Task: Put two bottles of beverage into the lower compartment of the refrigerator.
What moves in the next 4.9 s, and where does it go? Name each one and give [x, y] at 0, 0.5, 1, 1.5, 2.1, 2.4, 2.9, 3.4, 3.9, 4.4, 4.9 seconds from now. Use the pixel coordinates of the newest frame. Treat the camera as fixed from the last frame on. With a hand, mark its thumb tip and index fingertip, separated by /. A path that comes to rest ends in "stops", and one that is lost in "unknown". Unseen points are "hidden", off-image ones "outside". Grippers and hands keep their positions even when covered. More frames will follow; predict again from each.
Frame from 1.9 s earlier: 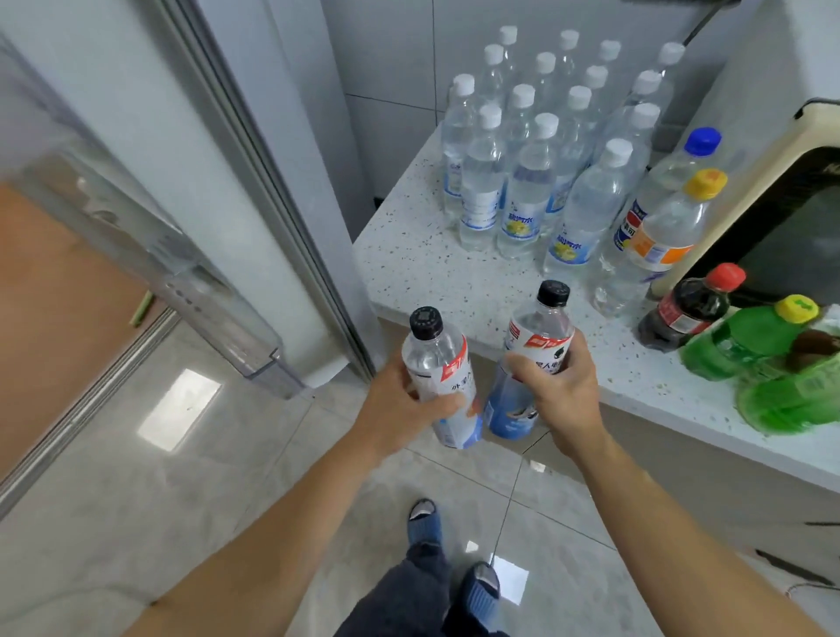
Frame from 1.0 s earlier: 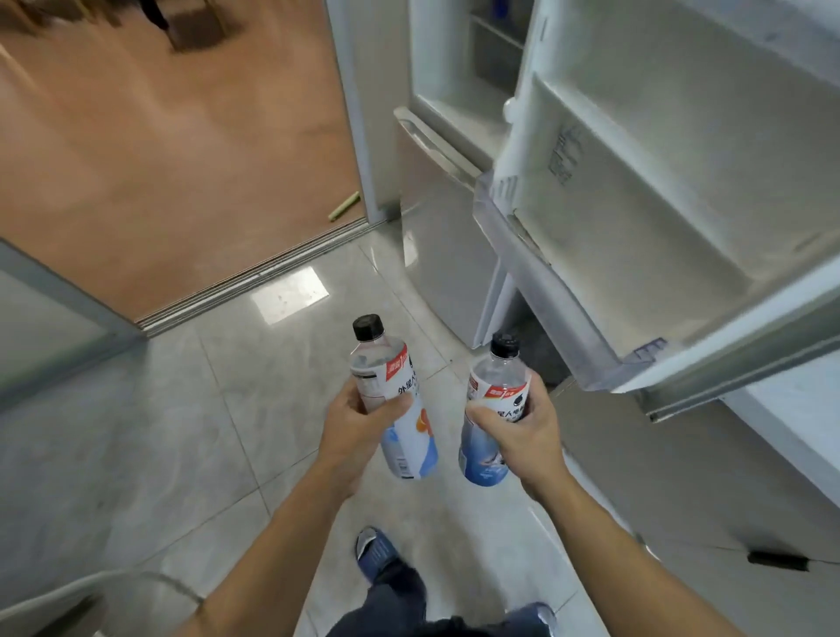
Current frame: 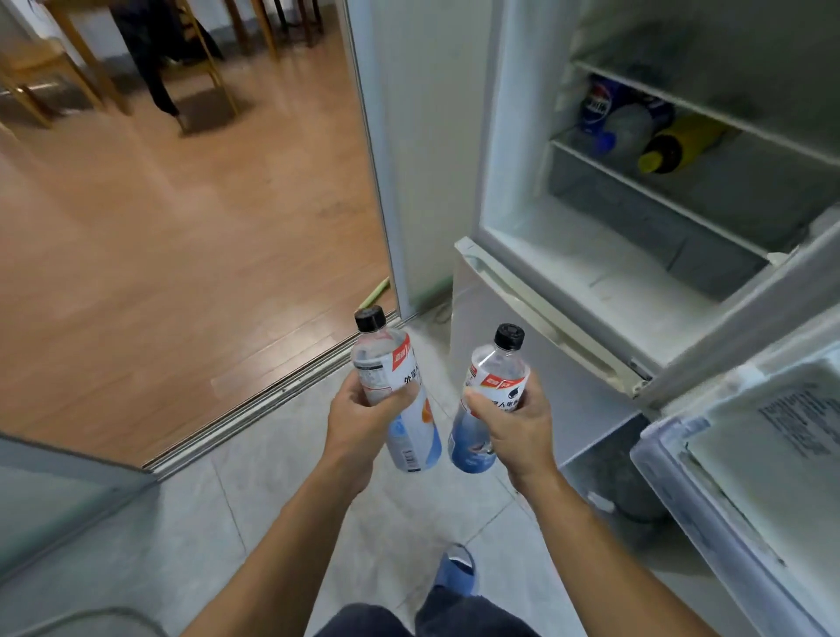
black-capped bottle with white grapefruit label: [398, 393] [477, 276] [542, 193] [546, 205] [532, 205] [512, 206] [513, 243] [653, 194] [703, 169] [723, 155] [729, 145]
black-capped bottle with dark blue label: [488, 401] [551, 311] [606, 222] [600, 224] [598, 241] [599, 265] [580, 281] [712, 216] [748, 182] [766, 177] [775, 163]
left hand: [413, 388]/[394, 364] [491, 265]/[485, 259] [551, 186]/[547, 164] [556, 199]/[555, 175] [559, 172]/[556, 171] [518, 192]/[524, 180] [510, 231]/[498, 259] [646, 179]/[628, 212] [663, 196]/[681, 159] [679, 196]/[719, 165] [668, 201]/[714, 162]
right hand: [465, 394]/[492, 367] [532, 298]/[569, 283] [580, 203]/[634, 197] [580, 199]/[628, 197] [595, 198]/[627, 223] [596, 253]/[605, 272] [578, 271]/[563, 299] [686, 204]/[695, 224] [694, 202]/[739, 201] [727, 212]/[747, 208] [721, 203]/[781, 185]

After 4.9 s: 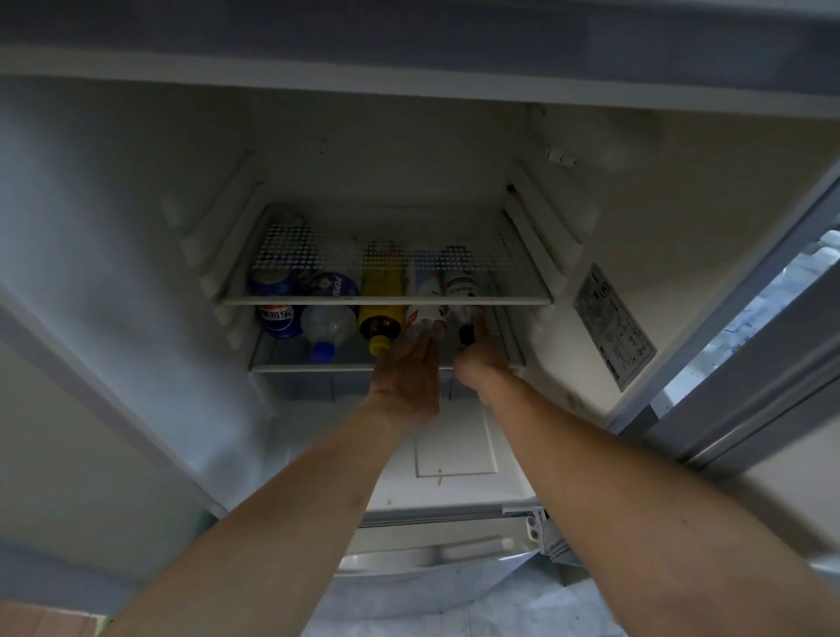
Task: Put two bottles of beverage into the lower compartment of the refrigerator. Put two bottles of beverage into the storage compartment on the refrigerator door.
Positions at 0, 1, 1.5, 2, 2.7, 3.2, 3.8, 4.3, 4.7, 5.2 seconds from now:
left hand: [430, 376]/[434, 323] [398, 458]/[401, 444] [425, 587]/[420, 588] outside outside outside outside outside outside outside
right hand: [459, 345]/[479, 307] [464, 443]/[455, 446] [526, 591]/[514, 595] outside outside outside outside outside outside outside

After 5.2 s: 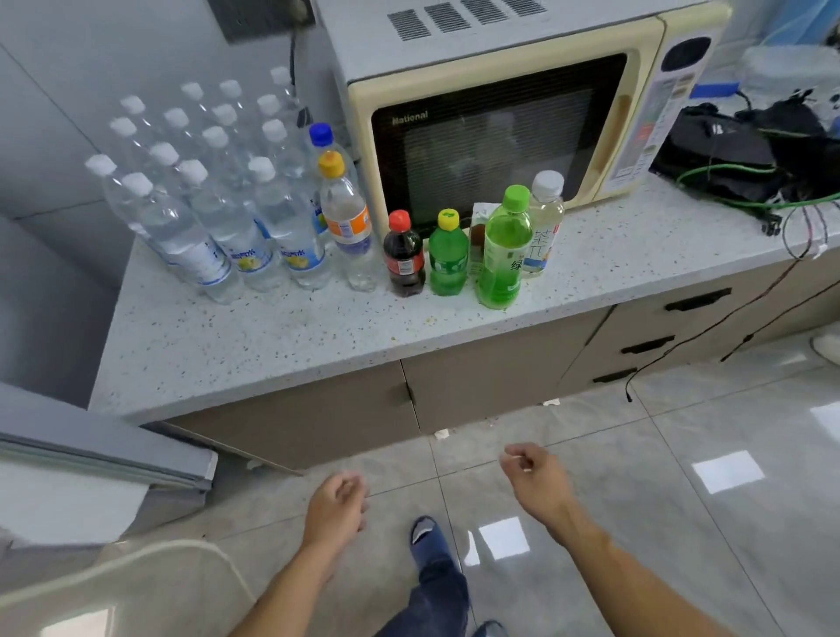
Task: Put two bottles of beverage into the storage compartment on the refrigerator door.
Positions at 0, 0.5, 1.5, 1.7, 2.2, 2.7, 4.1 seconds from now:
small cola bottle with red cap: [404, 255] [404, 252] [388, 284] [389, 288] [364, 332] [288, 492] outside
small green soda bottle with yellow cap: [448, 255] [447, 255] [442, 280] [444, 283] [443, 312] [389, 420] outside
left hand: [360, 481]/[365, 483] [412, 255]/[389, 217] [399, 285]/[375, 251] [409, 297]/[376, 256] [382, 328]/[361, 311] [294, 489]/[286, 476] outside
right hand: [506, 458]/[505, 458] [436, 251]/[451, 209] [415, 282]/[442, 241] [413, 291]/[443, 255] [416, 324]/[437, 293] [369, 448]/[379, 414] outside

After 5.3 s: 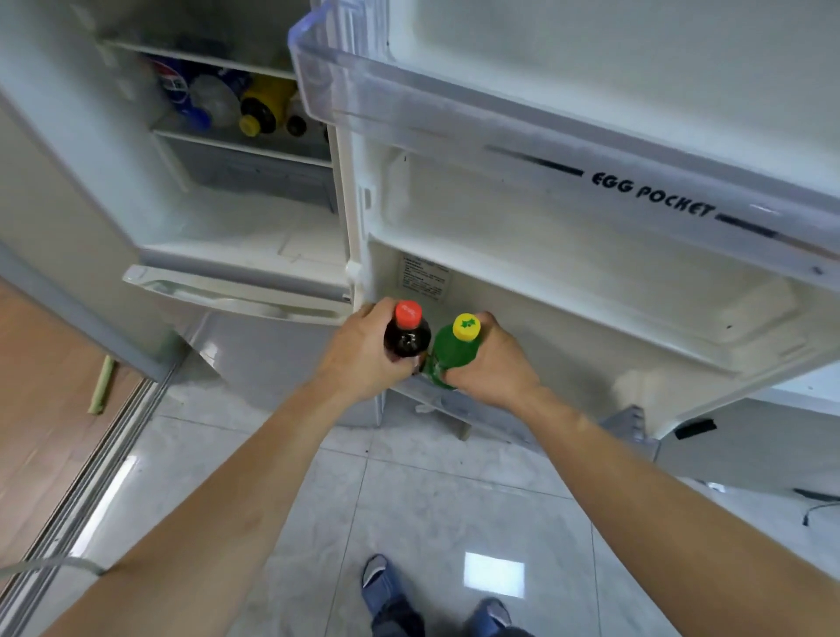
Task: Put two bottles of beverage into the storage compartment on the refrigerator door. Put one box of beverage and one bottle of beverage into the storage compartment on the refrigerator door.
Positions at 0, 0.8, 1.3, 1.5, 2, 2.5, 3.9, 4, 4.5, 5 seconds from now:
left hand: [416, 362]/[402, 321] [453, 404]/[436, 357] [608, 551]/[612, 512] [611, 578]/[616, 542] [582, 583]/[574, 565] [700, 557]/[690, 549] outside outside outside outside
right hand: [438, 370]/[461, 330] [559, 413]/[562, 398] [791, 625]/[811, 626] outside outside outside outside outside outside outside

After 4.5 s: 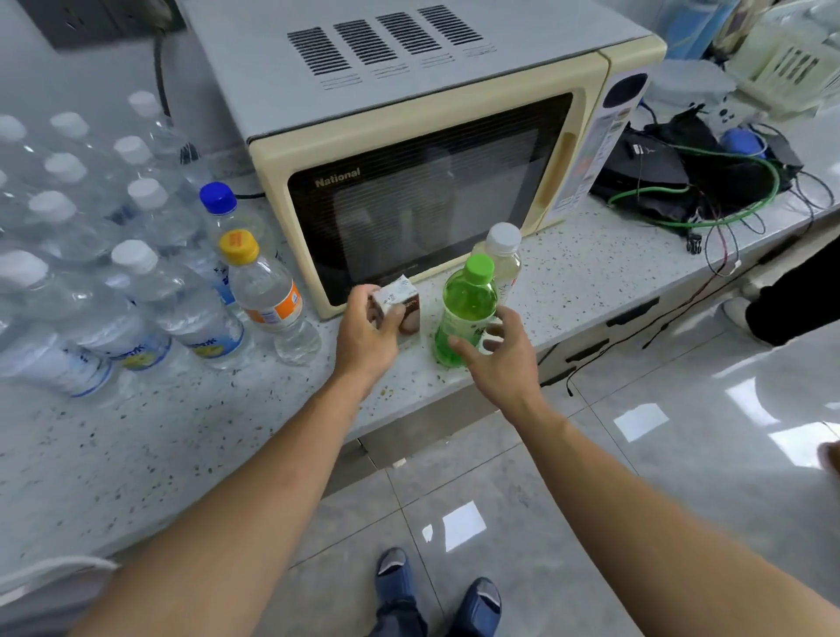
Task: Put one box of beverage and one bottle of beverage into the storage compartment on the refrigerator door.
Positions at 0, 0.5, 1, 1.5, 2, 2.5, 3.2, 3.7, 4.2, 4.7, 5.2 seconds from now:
small white and brown drink carton: [396, 311] [361, 363] [367, 362] [368, 371] [352, 438] [322, 636] outside hidden outside outside outside
green tea bottle with green cap: [465, 311] [400, 293] stops
pale drink bottle with wide white cap: [496, 267] [496, 267] [496, 267] [488, 289] [497, 413] [480, 587] outside hidden outside outside outside
left hand: [399, 303]/[387, 291] [363, 368]/[350, 350] [387, 371]/[364, 361] [384, 388]/[363, 368] [355, 446]/[366, 434] outside/[328, 615] outside unknown
right hand: [447, 336]/[486, 304] [387, 322]/[418, 294] [471, 299]/[523, 285] [467, 296]/[498, 279] [504, 401]/[483, 402] [478, 592]/[460, 551] outside unknown

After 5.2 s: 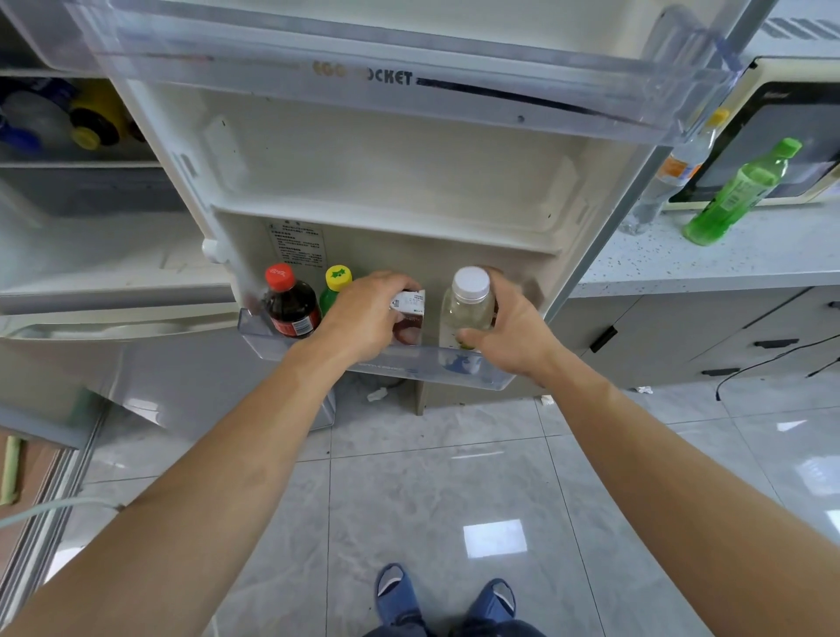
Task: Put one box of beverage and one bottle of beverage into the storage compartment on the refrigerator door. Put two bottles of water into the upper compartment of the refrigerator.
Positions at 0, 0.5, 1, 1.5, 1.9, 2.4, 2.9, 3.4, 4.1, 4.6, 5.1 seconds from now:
clear water bottle with white cap: [575, 155] [575, 155] [575, 155] [575, 155] [575, 155] [575, 155] [575, 155] [575, 155] [575, 149] [581, 165] [593, 202]
clear water bottle with white cap: [618, 163] [618, 163] [618, 163] [618, 163] [618, 163] [618, 163] [618, 163] [618, 163] [618, 164] [611, 176] [617, 200]
left hand: [394, 314]/[414, 288] [394, 308]/[415, 285] [410, 295]/[421, 261] [499, 335]/[508, 314] [567, 394]/[571, 374] [637, 408]/[634, 389] [661, 276]/[660, 261] [642, 205]/[637, 191] [619, 121]/[589, 103] [623, 127]/[611, 121] [640, 163]/[623, 149]
right hand: [459, 331]/[466, 275] [461, 331]/[472, 279] [479, 309]/[492, 280] [582, 343]/[579, 342] [702, 411]/[702, 407] [735, 450]/[735, 444] [733, 296]/[733, 290] [711, 135]/[733, 119] [649, 117]/[658, 98] [642, 136]/[641, 131] [647, 175]/[653, 150]

